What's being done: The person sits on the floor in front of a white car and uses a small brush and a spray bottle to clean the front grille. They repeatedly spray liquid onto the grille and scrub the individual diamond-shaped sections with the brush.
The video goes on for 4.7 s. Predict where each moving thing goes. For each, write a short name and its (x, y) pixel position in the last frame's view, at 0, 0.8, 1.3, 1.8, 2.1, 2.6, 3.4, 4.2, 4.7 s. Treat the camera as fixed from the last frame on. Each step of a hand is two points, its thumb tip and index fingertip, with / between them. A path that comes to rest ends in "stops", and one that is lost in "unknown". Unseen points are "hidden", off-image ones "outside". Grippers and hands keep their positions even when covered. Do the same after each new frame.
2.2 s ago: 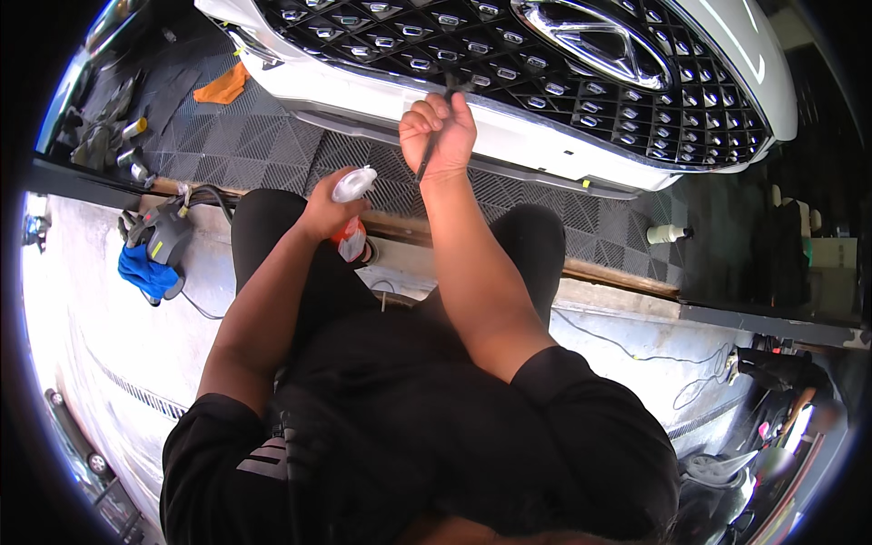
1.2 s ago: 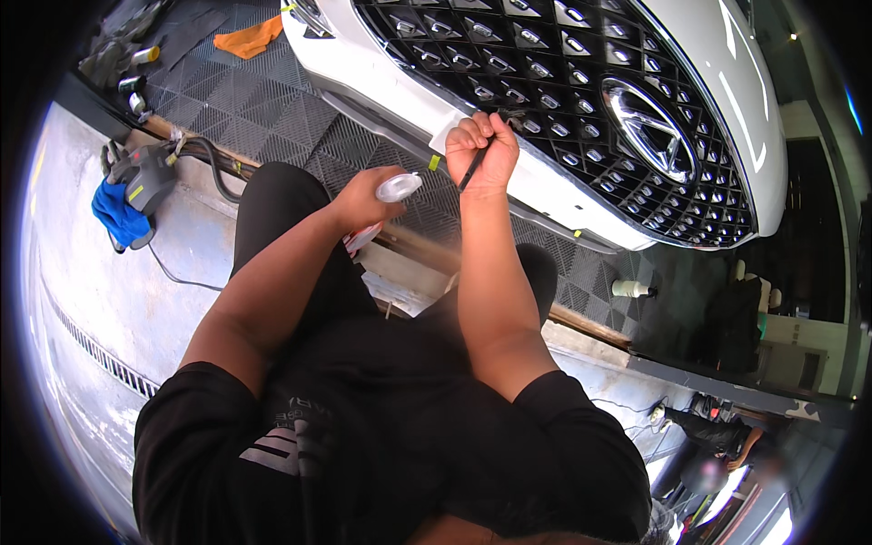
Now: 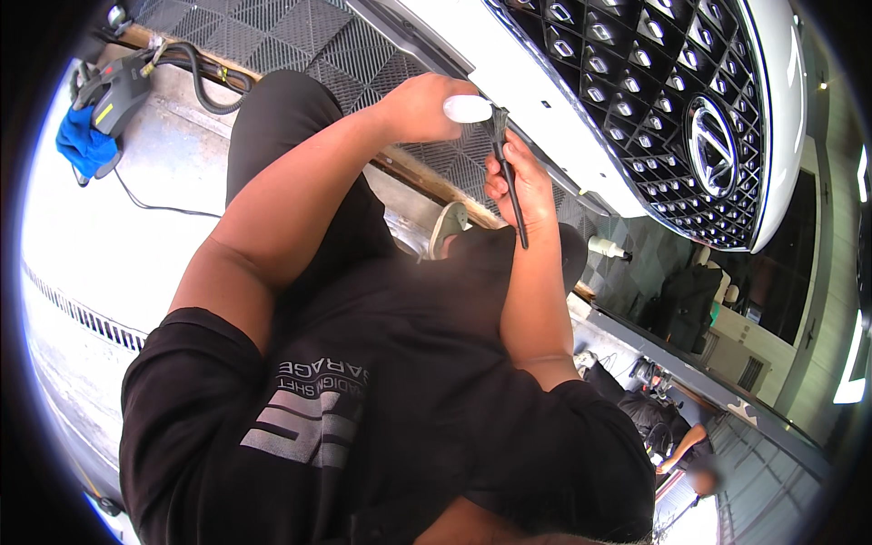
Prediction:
black detailing brush: (508, 174) (544, 156) (574, 98) (575, 107) (561, 91) (565, 91) (587, 101) (574, 114) (559, 181)
orange spray bottle with white nozzle: (450, 114) (448, 108) (447, 109) (453, 118) (453, 111) (457, 123) (452, 128) (437, 131) (436, 121)
left hand: (452, 127)/(472, 103) (452, 118)/(474, 95) (451, 120)/(471, 94) (459, 129)/(479, 103) (453, 127)/(477, 102) (454, 137)/(478, 115) (448, 145)/(469, 123) (436, 146)/(459, 121) (458, 137)/(468, 105)
right hand: (507, 146)/(496, 126) (565, 129)/(552, 110) (595, 63)/(592, 63) (588, 65)/(604, 63) (576, 54)/(581, 54) (566, 48)/(581, 37) (624, 70)/(609, 83) (617, 85)/(600, 99) (576, 151)/(575, 134)

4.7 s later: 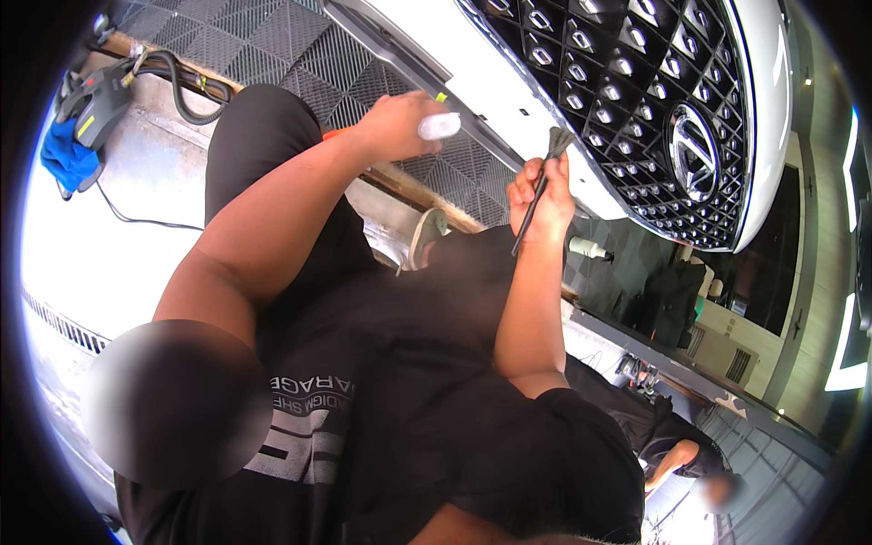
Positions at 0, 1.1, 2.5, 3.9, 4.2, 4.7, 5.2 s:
black detailing brush: (538, 189) (492, 191) (528, 77) (490, 68) (489, 66) (500, 84) (495, 80)
orange spray bottle with white nozzle: (414, 131) (379, 124) stops
left hand: (436, 147)/(446, 114) (407, 118)/(389, 92) (562, 53)/(565, 52) (523, 30)/(528, 36) (520, 31)/(519, 27) (539, 60)/(534, 54) (540, 54)/(537, 51)
right hand: (555, 159)/(555, 141) (480, 195)/(489, 173) (468, 232)/(484, 185) (456, 246)/(462, 196) stops

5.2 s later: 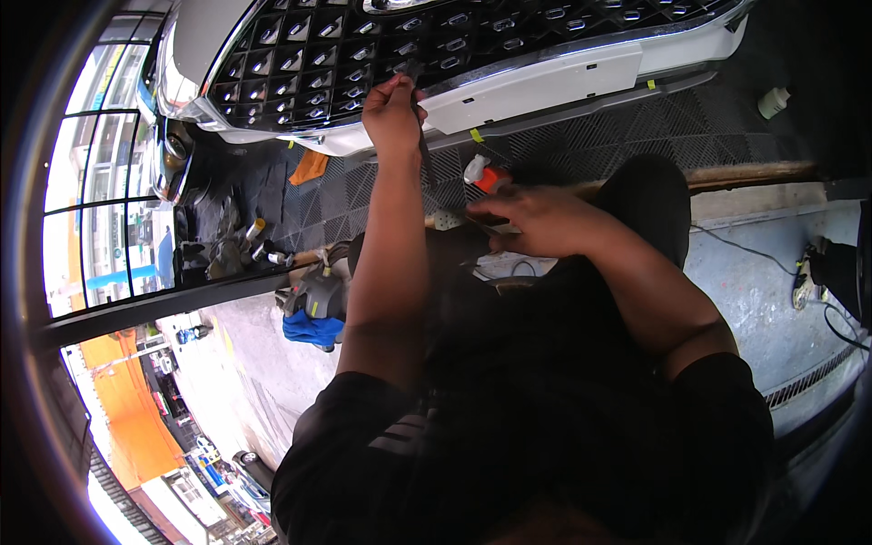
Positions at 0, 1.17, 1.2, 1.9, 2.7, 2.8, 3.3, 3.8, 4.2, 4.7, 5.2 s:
black detailing brush: (417, 123) (456, 160) (451, 156) (437, 105) (463, 133) (455, 131) (416, 92) (447, 116) (455, 158) (417, 127) (380, 110)
left hand: (406, 79)/(406, 78) (429, 124)/(442, 126) (424, 124)/(442, 122) (472, 142)/(467, 135) (467, 148)/(461, 137) (471, 150)/(465, 140) (491, 170)/(487, 154) (458, 143)/(459, 133) (423, 137)/(447, 130) (397, 91)/(386, 84) (362, 72)/(370, 66)
right hand: (494, 248)/(475, 208) (445, 165)/(436, 154) (434, 160)/(431, 148) (415, 103)/(423, 97) (430, 130)/(447, 97) (425, 128)/(436, 99) (391, 87)/(391, 81) (429, 107)/(425, 80) (440, 147)/(443, 127) (456, 174)/(452, 155) (449, 185)/(446, 151)

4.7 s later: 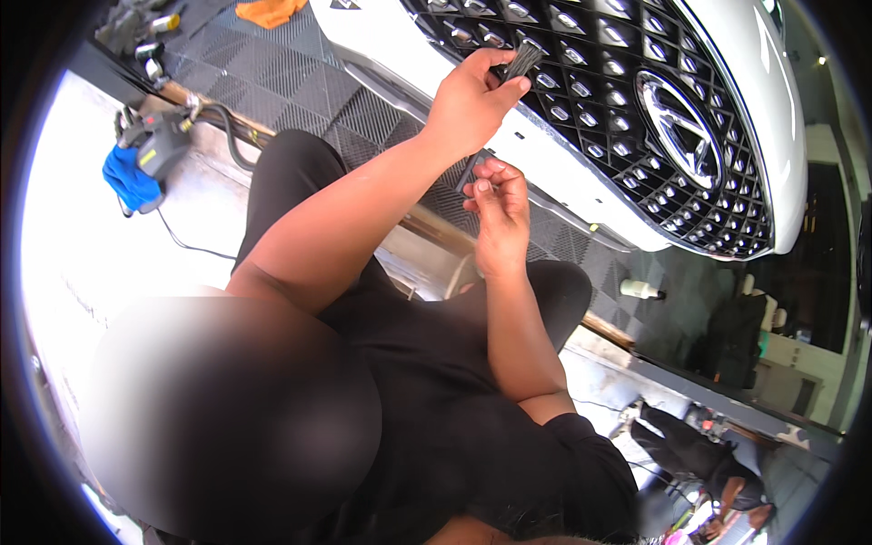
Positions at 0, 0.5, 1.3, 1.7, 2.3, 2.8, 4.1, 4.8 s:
black detailing brush: (488, 116) (489, 74) (476, 75) (483, 78) (483, 88) (482, 87) (459, 71) (459, 55)
left hand: (525, 87)/(507, 62) (526, 42)/(529, 44) (521, 65)/(532, 38) (521, 68)/(529, 33) (526, 80)/(522, 36) (522, 81)/(528, 43) (320, 120)/(312, 75) (303, 162)/(299, 131)
right hand: (479, 182)/(485, 164) (478, 191)/(497, 162) (464, 202)/(497, 155) (448, 203)/(483, 152) (443, 206)/(473, 155) (444, 208)/(471, 155) (499, 44)/(497, 28) (454, 48)/(489, 19)

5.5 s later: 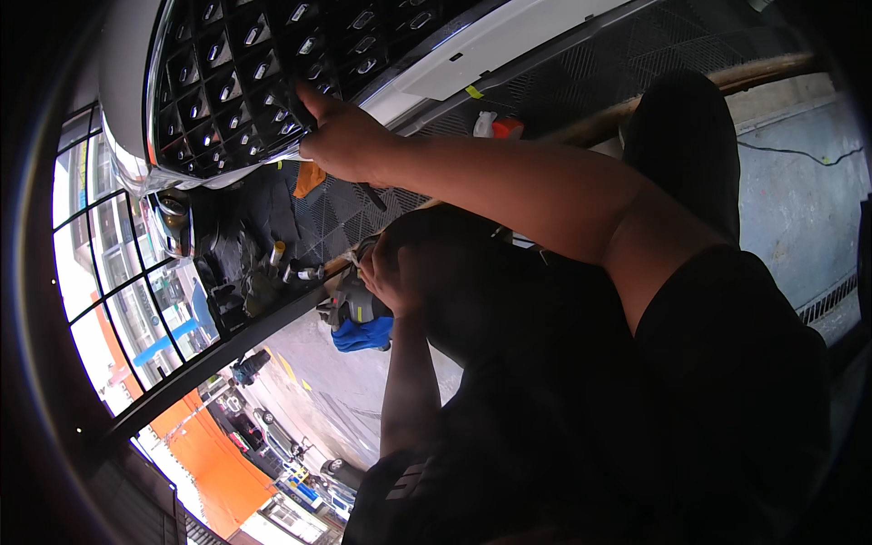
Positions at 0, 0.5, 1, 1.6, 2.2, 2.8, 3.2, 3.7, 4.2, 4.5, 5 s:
black detailing brush: (334, 149) (294, 201) (313, 143) (322, 150) (362, 170) (323, 121) (372, 150) (374, 129) (472, 158) (466, 137) (441, 114)
left hand: (404, 245)/(382, 233) (405, 242)/(382, 230) (401, 250)/(383, 236) (403, 246)/(383, 234) (401, 251)/(383, 240) (403, 246)/(386, 235) (408, 246)/(390, 234) (402, 237)/(392, 225) (375, 129)/(400, 111) (427, 114)/(469, 108) (354, 149)/(378, 122)
right hand: (306, 143)/(294, 79) (274, 208)/(256, 166) (283, 119)/(296, 80) (297, 151)/(294, 88) (339, 166)/(351, 138) (300, 113)/(311, 83) (340, 125)/(348, 112) (345, 127)/(353, 106) (456, 164)/(457, 144) (467, 152)/(462, 126) (408, 103)/(399, 74)

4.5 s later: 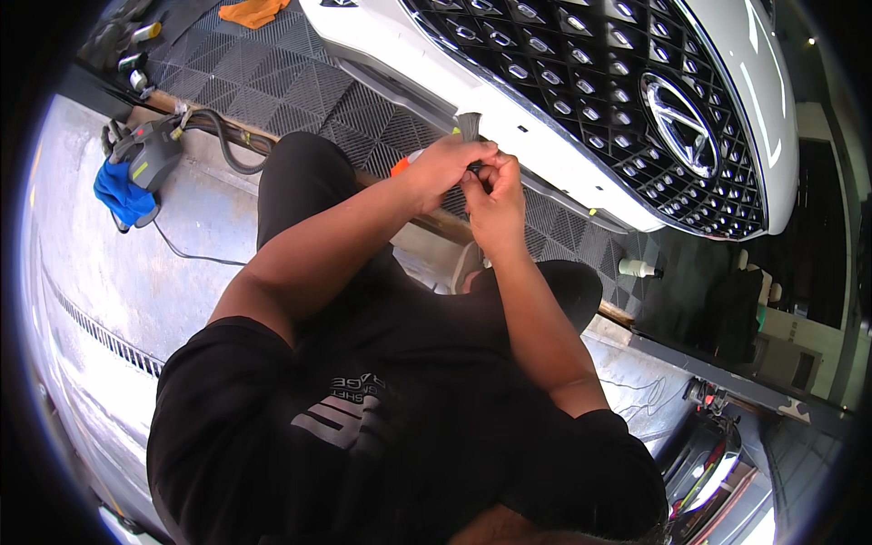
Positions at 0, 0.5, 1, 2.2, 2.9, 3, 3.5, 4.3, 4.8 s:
black detailing brush: (476, 166) (515, 152) (533, 86) (533, 96) (537, 87) (530, 83) (489, 201) (445, 84) (457, 67)
left hand: (489, 132)/(497, 158) (394, 62)/(423, 74) (426, 70)/(442, 81) (476, 116)/(475, 106) (473, 127)/(467, 110) (472, 126)/(466, 110) (462, 186)/(504, 164) (499, 75)/(495, 65) (510, 41)/(508, 29)
right hand: (463, 173)/(480, 158) (525, 128)/(526, 105) (552, 48)/(541, 50) (517, 55)/(527, 43) (543, 55)/(539, 58) (540, 44)/(534, 48) (486, 192)/(491, 184) (493, 281)/(496, 238) (478, 286)/(480, 240)

